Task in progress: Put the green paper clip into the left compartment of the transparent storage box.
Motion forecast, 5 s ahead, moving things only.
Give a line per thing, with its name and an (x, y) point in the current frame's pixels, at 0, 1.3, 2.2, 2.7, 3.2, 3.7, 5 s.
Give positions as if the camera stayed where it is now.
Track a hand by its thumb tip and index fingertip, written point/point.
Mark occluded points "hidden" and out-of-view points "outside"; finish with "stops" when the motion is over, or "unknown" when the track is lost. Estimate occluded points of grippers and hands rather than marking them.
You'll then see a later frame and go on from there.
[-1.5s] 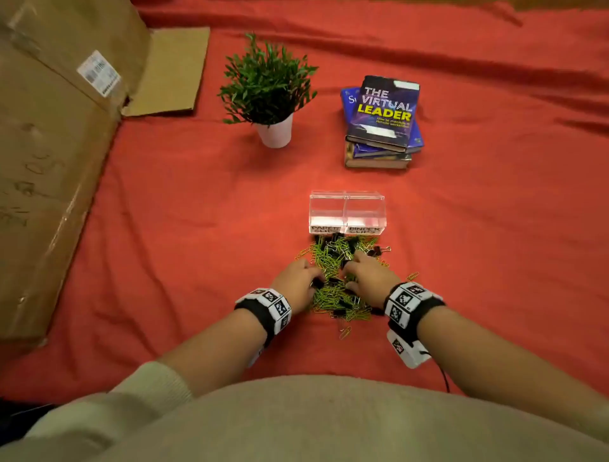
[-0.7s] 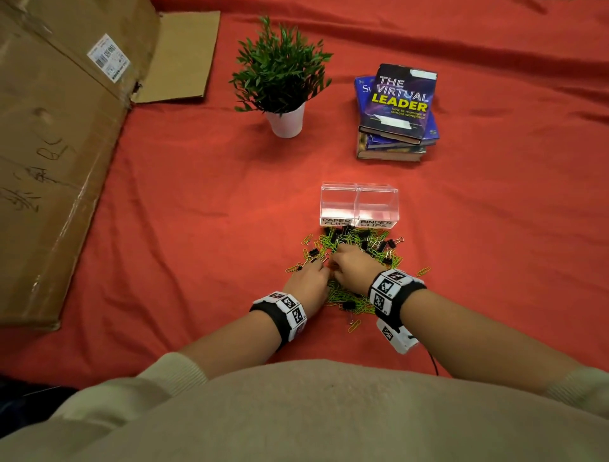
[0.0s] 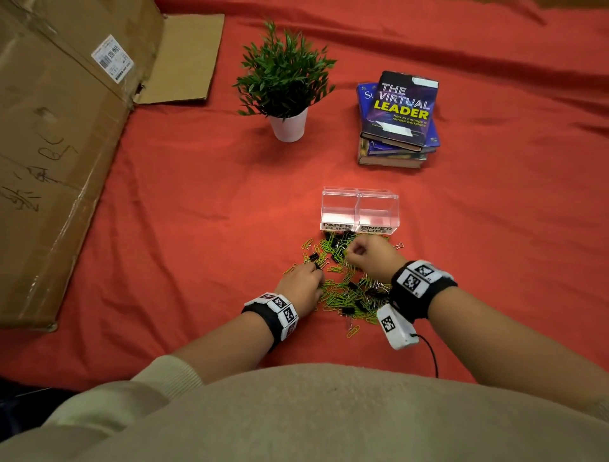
bunch of green paper clips: hidden hidden hidden (330, 296) (367, 246) (350, 203) hidden
left hand: (322, 289)/(320, 277) (337, 218)/(340, 209) (308, 291)/(310, 284) (314, 280)/(313, 274) (337, 207)/(339, 205) (300, 258)/(299, 256) (291, 284)/(301, 258)
right hand: (348, 255)/(349, 259) (340, 287)/(336, 278) (327, 294)/(321, 282) (330, 295)/(331, 291) (362, 251)/(364, 255) (350, 206)/(354, 208) (327, 260)/(319, 243)

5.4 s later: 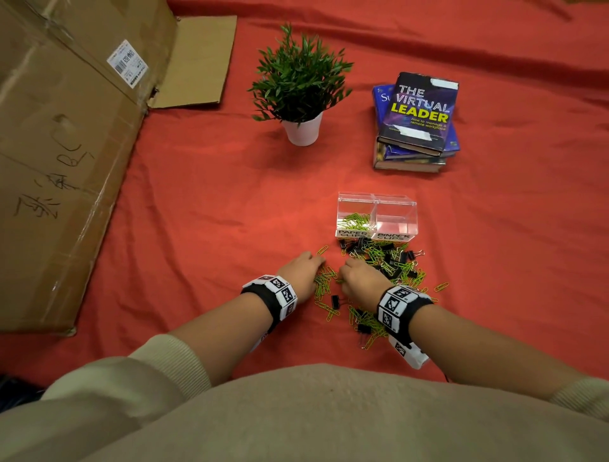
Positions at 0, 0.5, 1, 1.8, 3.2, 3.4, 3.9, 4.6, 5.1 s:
bunch of green paper clips: (340, 280) (363, 217) (362, 218) hidden hidden hidden hidden hidden hidden
bunch of green paper clips: hidden (322, 278) (323, 278) (355, 224) hidden hidden hidden hidden hidden
bunch of green paper clips: hidden hidden hidden hidden (340, 272) (354, 221) hidden hidden hidden
left hand: (312, 282)/(323, 257) (307, 278)/(312, 275) (307, 275)/(316, 269) (353, 224)/(354, 220) (307, 285)/(306, 278) (306, 285)/(307, 278) (308, 278)/(310, 271) (348, 220)/(350, 210) (330, 305)/(320, 282)
right hand: (345, 281)/(342, 276) (364, 220)/(364, 221) (368, 217)/(363, 214) (372, 274)/(370, 275) (344, 278)/(339, 273) (356, 231)/(356, 223) (354, 269)/(345, 265) (372, 310)/(362, 305) (373, 308)/(366, 290)

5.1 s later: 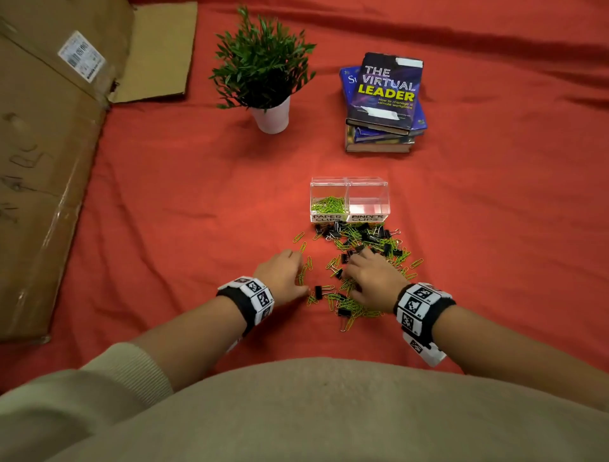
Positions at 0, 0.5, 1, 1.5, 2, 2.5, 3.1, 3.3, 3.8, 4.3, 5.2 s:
bunch of green paper clips: hidden hidden (342, 247) (333, 200) hidden hidden hidden hidden hidden hidden hidden
bunch of green paper clips: hidden hidden hidden hidden hidden hidden hidden hidden hidden (295, 278) (324, 217)
left hand: (308, 290)/(298, 268) (306, 286)/(306, 278) (311, 291)/(307, 277) (302, 285)/(307, 275) (313, 243)/(319, 238) (323, 218)/(329, 214) (309, 265)/(309, 244) (304, 264)/(304, 255) (298, 262)/(304, 259) (289, 287)/(290, 275) (294, 292)/(290, 287)
right hand: (351, 289)/(344, 272) (348, 287)/(342, 279) (346, 249)/(347, 252) (335, 197)/(335, 193) (345, 259)/(339, 251) (346, 256)/(345, 261) (325, 265)/(321, 261) (327, 265)/(324, 263) (325, 205)/(322, 199) (304, 283)/(300, 270) (330, 218)/(333, 224)

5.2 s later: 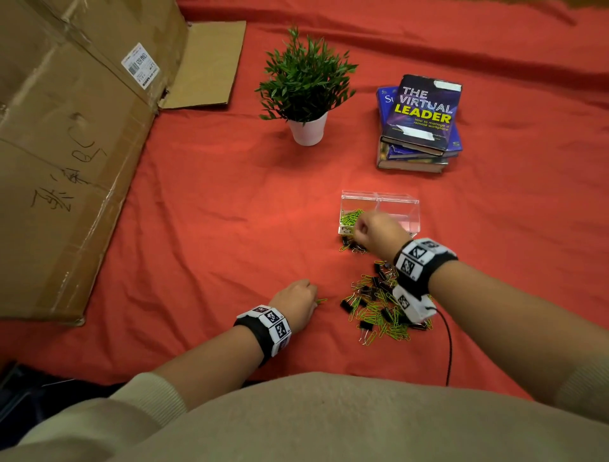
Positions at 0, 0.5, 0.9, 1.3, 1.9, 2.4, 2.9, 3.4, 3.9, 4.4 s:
black binder clip: (346, 306) (346, 306) (346, 306) (345, 303) (332, 276) stops
left hand: (317, 301)/(313, 296) (349, 238)/(348, 240) (371, 243)/(365, 231) (349, 309)/(345, 294) (356, 309)/(348, 291) (340, 296)/(341, 291) (342, 291)/(343, 287) (351, 277)/(355, 285) (357, 290)/(353, 291) (343, 279)/(350, 278)
right hand: (360, 231)/(362, 237) (378, 238)/(377, 238) (383, 290)/(381, 276) (374, 296)/(372, 280) (370, 291)/(369, 282) (377, 282)/(372, 277) (375, 277)/(374, 276) (382, 275)/(382, 282) (389, 283)/(387, 274) (376, 285)/(377, 279)

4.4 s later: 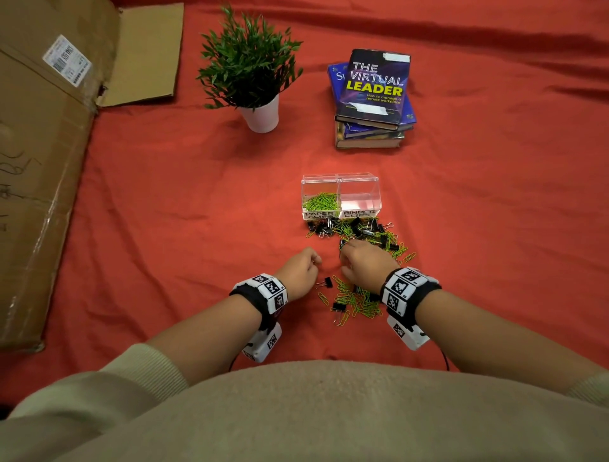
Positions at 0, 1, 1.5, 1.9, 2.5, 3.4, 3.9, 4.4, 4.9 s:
bunch of green paper clips: hidden (339, 297) (333, 227) (322, 199) hidden hidden hidden hidden hidden
left hand: (311, 265)/(319, 263) (324, 300)/(321, 295) (315, 285)/(316, 285) (311, 216)/(316, 220) (347, 249)/(346, 248) (342, 297)/(340, 286) (334, 286)/(335, 283) (331, 293)/(331, 288) (330, 272)/(335, 270)
right hand: (344, 266)/(346, 260) (344, 299)/(341, 287) (331, 231)/(336, 236) (331, 201)/(323, 197) (375, 295)/(364, 285) (364, 305)/(357, 283) (366, 282)/(361, 278) (374, 273)/(376, 277) (373, 288)/(376, 294)

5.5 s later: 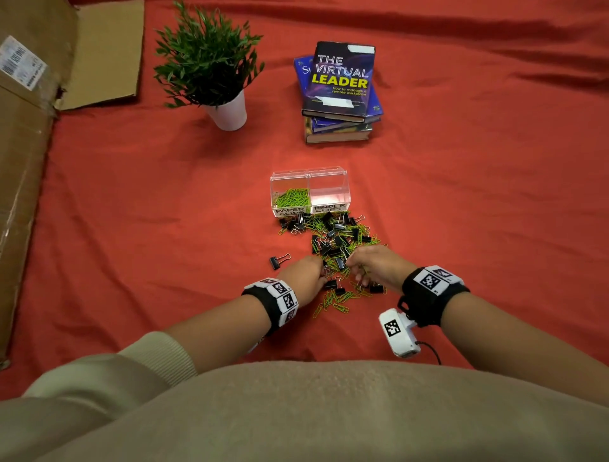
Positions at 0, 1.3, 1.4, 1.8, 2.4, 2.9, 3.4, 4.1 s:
bunch of green paper clips: (335, 301) (335, 301) (340, 304) (344, 305) (292, 193) hidden hidden hidden
left hand: (325, 277)/(319, 272) (326, 285)/(331, 284) (330, 296)/(333, 287) (315, 297)/(323, 289) (302, 278)/(299, 277) (284, 198)/(286, 195) (308, 218)/(311, 212) (324, 297)/(323, 295)
right hand: (348, 263)/(348, 268) (342, 310)/(341, 282) (342, 308)/(342, 284) (350, 308)/(355, 307) (295, 196)/(298, 194) (323, 219)/(314, 220) (350, 299)/(352, 297) (385, 265)/(380, 270)

